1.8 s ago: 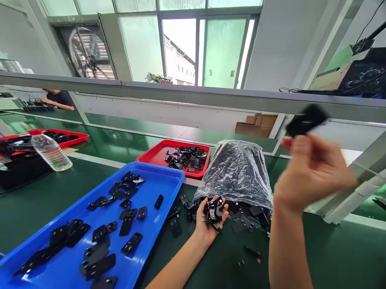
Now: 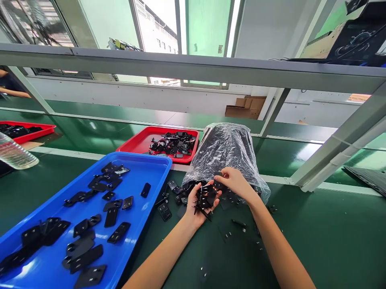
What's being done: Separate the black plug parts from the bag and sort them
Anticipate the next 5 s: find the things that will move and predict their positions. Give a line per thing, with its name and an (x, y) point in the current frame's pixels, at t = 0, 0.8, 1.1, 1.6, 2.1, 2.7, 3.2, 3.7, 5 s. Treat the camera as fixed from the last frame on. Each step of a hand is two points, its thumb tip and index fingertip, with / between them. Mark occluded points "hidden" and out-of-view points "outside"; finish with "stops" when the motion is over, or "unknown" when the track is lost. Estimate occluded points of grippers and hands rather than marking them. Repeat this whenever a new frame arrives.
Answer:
handful of black plug parts: (205, 198) (197, 194) (199, 194) (200, 196) (201, 196) (200, 196) (201, 195) (200, 195) hidden
black plug plate: hidden (214, 183) (223, 161) (229, 158) (230, 158) (226, 161) (225, 162) (227, 158) hidden
left hand: (203, 184)/(212, 181) (195, 180)/(203, 175) (196, 182)/(204, 178) stops
right hand: (217, 177)/(223, 182) (217, 185)/(217, 184) (228, 164)/(226, 167) (235, 163)/(231, 164) (236, 163)/(231, 164) (234, 165)/(230, 166) (232, 169)/(230, 167) (228, 164)/(226, 158) (194, 192)/(197, 197)

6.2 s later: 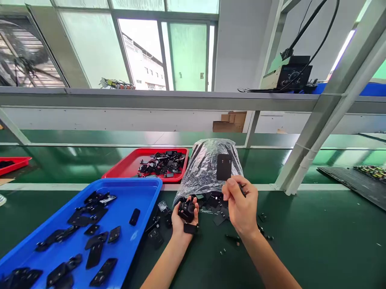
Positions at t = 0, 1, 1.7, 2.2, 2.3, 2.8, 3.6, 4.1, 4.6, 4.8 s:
handful of black plug parts: (186, 211) (187, 213) (181, 209) (184, 208) (186, 207) (212, 228) (206, 222) stops
black plug plate: (224, 167) (144, 152) hidden hidden hidden hidden hidden hidden hidden hidden
black plug plate: (191, 229) (191, 232) (191, 248) (191, 262) (192, 258) hidden hidden hidden hidden hidden
left hand: (185, 203)/(190, 197) (184, 204)/(190, 199) (177, 202)/(183, 196) (180, 200)/(186, 196) (181, 200)/(188, 195) (210, 213)/(221, 213) (203, 209)/(212, 207) stops
right hand: (229, 178)/(226, 188) (197, 152)/(202, 147) (190, 231)/(196, 235) (199, 252)/(196, 246) (197, 261)/(192, 255) (232, 223)/(229, 229) (223, 216)/(224, 223) (225, 217)/(225, 223) (226, 216)/(227, 221) (228, 214)/(228, 219)

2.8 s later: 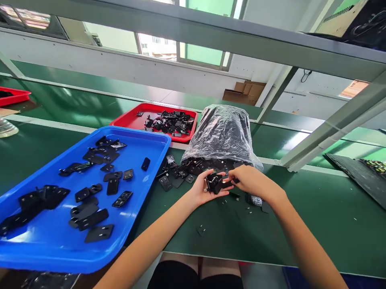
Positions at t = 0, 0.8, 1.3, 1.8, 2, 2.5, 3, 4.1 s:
handful of black plug parts: (214, 182) (209, 177) (210, 177) (210, 177) (212, 177) (212, 178) (212, 179) (202, 167)
black plug plate: hidden (227, 169) (227, 169) (228, 168) (230, 167) (230, 167) (229, 169) (222, 187)
left hand: (214, 170)/(224, 173) (208, 167)/(217, 166) (208, 166)/(217, 166) (208, 165)/(217, 166) (208, 165)/(218, 166) (209, 166)/(220, 166) (209, 166)/(221, 167) (197, 158)/(207, 156)
right hand: (236, 181)/(232, 185) (227, 175)/(226, 180) (229, 175)/(228, 180) (231, 175)/(230, 179) (232, 174)/(231, 178) (233, 173)/(231, 176) (234, 174)/(232, 179) (216, 190)/(219, 183)

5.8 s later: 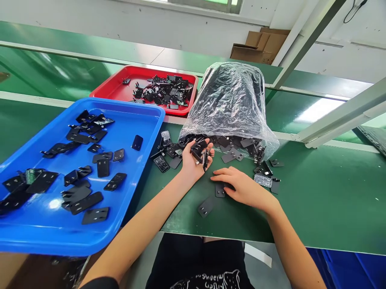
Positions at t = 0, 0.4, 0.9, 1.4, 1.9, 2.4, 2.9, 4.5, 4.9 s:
handful of black plug parts: (200, 151) (213, 159) (209, 153) (215, 170) (212, 159) (211, 157) (211, 157) hidden (214, 155)
black plug plate: hidden hidden (223, 160) (231, 151) (231, 152) (228, 152) (228, 152) hidden hidden
left hand: (198, 142)/(208, 140) (212, 147)/(217, 143) (206, 145)/(219, 143) (226, 153)/(224, 160) stops
right hand: (226, 186)/(211, 181) (216, 169)/(221, 171) (223, 163)/(227, 171) (230, 157)/(228, 159) (228, 161)/(229, 163) (235, 155)/(231, 163) (235, 159)/(235, 165) (244, 156)/(240, 163) (229, 161)/(227, 163)

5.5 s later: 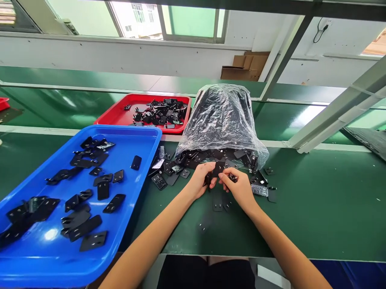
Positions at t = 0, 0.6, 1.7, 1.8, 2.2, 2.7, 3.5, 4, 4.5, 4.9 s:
handful of black plug parts: (209, 177) (210, 178) (208, 171) (211, 171) (219, 178) (214, 174) (205, 167) (203, 167) (208, 169) (208, 168)
black plug plate: (219, 169) (223, 165) (214, 162) (215, 163) (219, 166) (225, 169) (218, 161) (216, 160) (219, 161) (216, 160)
black plug plate: hidden hidden (226, 170) (227, 169) (227, 168) (231, 171) (228, 159) (227, 159) (226, 165) (223, 163)
black plug plate: hidden (233, 180) hidden hidden hidden hidden (243, 179) (240, 181) (236, 184) (235, 171)
left hand: (216, 164)/(222, 171) (220, 163)/(219, 169) (219, 167)/(220, 171) (222, 169)/(222, 174) (230, 178)/(227, 180) (229, 174)/(219, 181) (218, 164)/(211, 173) (216, 163)/(207, 172) (221, 165)/(214, 174) (220, 166)/(207, 172)
right hand: (220, 174)/(221, 178) (228, 168)/(228, 175) (231, 168)/(229, 160) (228, 169)/(230, 161) (227, 168)/(231, 162) (233, 165)/(233, 167) (233, 165)/(233, 169) (230, 165)/(233, 169) (227, 168)/(228, 175) (235, 171)/(233, 165)

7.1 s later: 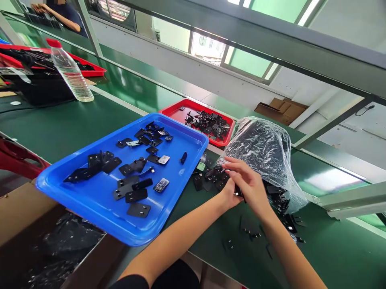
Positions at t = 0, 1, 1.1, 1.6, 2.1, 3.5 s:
black plug plate: hidden (247, 193) (247, 192) (249, 201) (246, 202) hidden
small stack of black plug plates: hidden (272, 197) (273, 198) (268, 199) (267, 202) (264, 201)
left hand: (239, 173)/(248, 177) (247, 181)/(255, 182) (247, 176)/(259, 179) (247, 177)/(258, 185) (246, 176)/(260, 184) (251, 182)/(268, 194)
right hand: (231, 171)/(225, 168) (274, 198)/(270, 195) (275, 197)/(271, 194) (269, 199)/(265, 195) (267, 201)/(261, 198) (267, 199)/(260, 196)

